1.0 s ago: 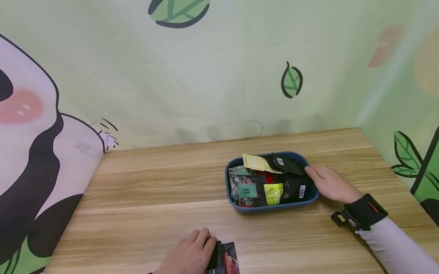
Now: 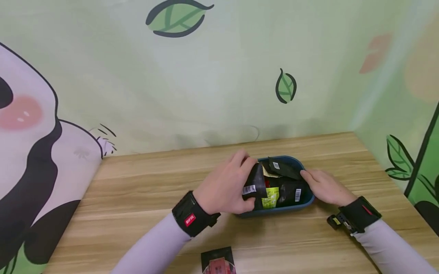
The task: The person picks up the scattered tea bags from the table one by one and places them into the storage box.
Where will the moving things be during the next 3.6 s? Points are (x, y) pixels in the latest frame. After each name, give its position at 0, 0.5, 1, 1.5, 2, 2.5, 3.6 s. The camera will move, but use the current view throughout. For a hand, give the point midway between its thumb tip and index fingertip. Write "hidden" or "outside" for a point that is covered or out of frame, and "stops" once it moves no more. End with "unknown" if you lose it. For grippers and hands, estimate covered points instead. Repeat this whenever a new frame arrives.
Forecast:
black tea packet with barcode: (254, 183) (265, 164) stops
red and black tea packet: (218, 263) (218, 263) (218, 263) (218, 263) (218, 263) (223, 264) (230, 237)
left hand: (250, 178) (259, 163) (253, 175) (220, 212) (218, 244) (226, 252) (231, 226)

